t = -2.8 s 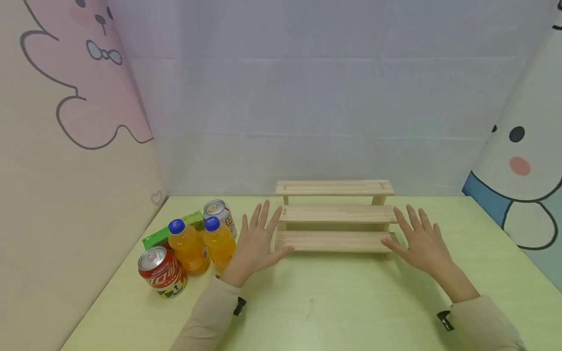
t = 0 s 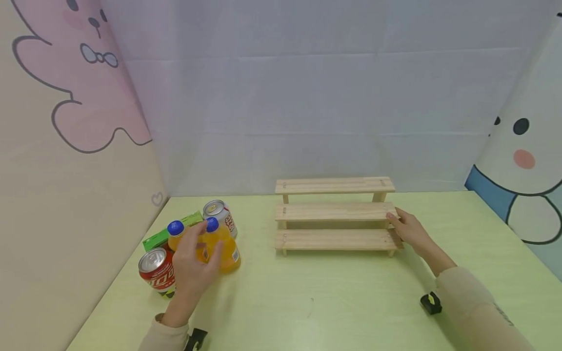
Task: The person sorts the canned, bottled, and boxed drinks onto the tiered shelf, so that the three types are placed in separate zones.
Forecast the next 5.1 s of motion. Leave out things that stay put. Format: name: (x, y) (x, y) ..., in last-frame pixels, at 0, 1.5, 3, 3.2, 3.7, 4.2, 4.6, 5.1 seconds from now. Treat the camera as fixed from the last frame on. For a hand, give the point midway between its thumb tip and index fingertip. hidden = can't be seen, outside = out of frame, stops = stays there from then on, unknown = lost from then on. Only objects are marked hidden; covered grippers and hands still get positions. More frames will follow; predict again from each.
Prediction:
orange drink bottle with blue cap: (222, 246) (224, 246) (229, 243) (229, 242) (235, 235) (241, 228) (248, 222) (259, 217)
left hand: (213, 233) (218, 226) (225, 223) (227, 222) (230, 218) (237, 211) (245, 204) (256, 199)

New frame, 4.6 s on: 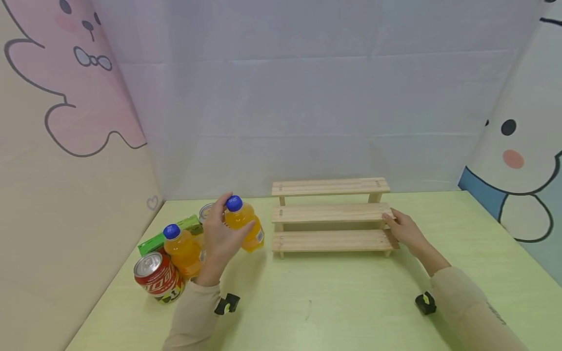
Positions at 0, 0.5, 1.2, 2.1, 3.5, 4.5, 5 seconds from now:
orange drink bottle with blue cap: (245, 224) (256, 220) (275, 213) (299, 204) (328, 181) (344, 167) (346, 165)
left hand: (242, 207) (253, 201) (274, 192) (301, 184) (333, 158) (350, 144) (353, 143)

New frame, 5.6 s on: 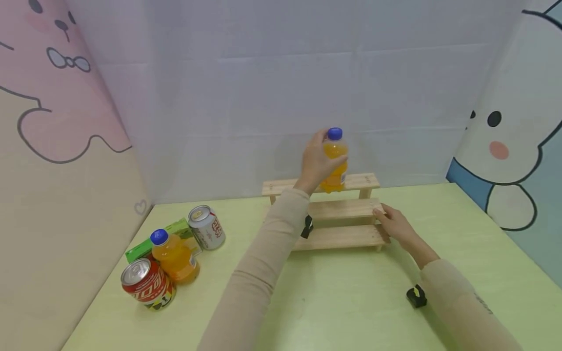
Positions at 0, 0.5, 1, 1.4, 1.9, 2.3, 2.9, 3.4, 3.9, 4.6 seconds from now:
orange drink bottle with blue cap: (334, 161) (337, 159) (349, 157) stops
left hand: (337, 142) (338, 141) (350, 141) (344, 146) (335, 154) (333, 160) (325, 170) (325, 185) (319, 198) (304, 212)

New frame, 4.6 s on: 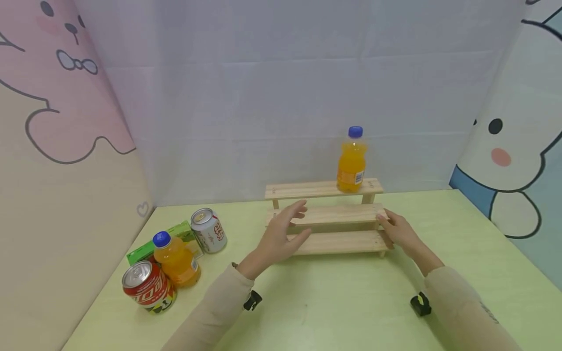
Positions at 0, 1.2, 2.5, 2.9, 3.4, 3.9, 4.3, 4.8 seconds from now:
left hand: (307, 216) (280, 232) (238, 232) (218, 228) (200, 233) (181, 237) (160, 239) (162, 240)

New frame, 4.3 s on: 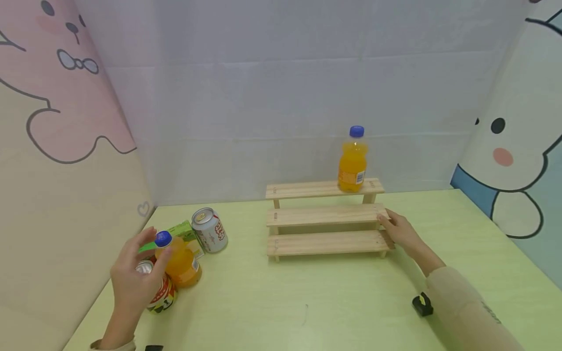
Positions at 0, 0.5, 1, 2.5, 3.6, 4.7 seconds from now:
orange drink bottle with blue cap: (178, 260) (178, 260) (178, 260) (183, 259) (189, 254) (206, 241)
left hand: (161, 239) (163, 240) (168, 240) (171, 239) (177, 233) (197, 222)

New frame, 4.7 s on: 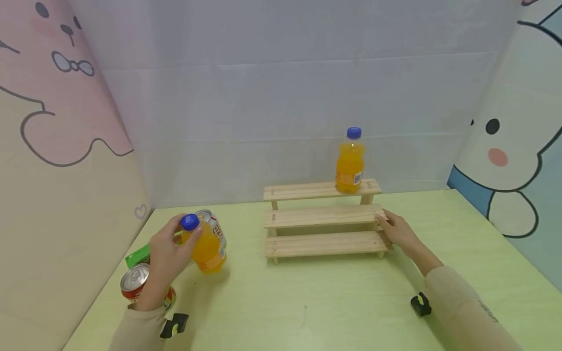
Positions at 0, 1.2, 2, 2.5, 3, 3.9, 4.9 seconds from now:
orange drink bottle with blue cap: (204, 245) (230, 222) (245, 209) (251, 206) (261, 201) (276, 185) (290, 175)
left hand: (194, 225) (222, 202) (239, 188) (246, 185) (256, 180) (274, 163) (289, 152)

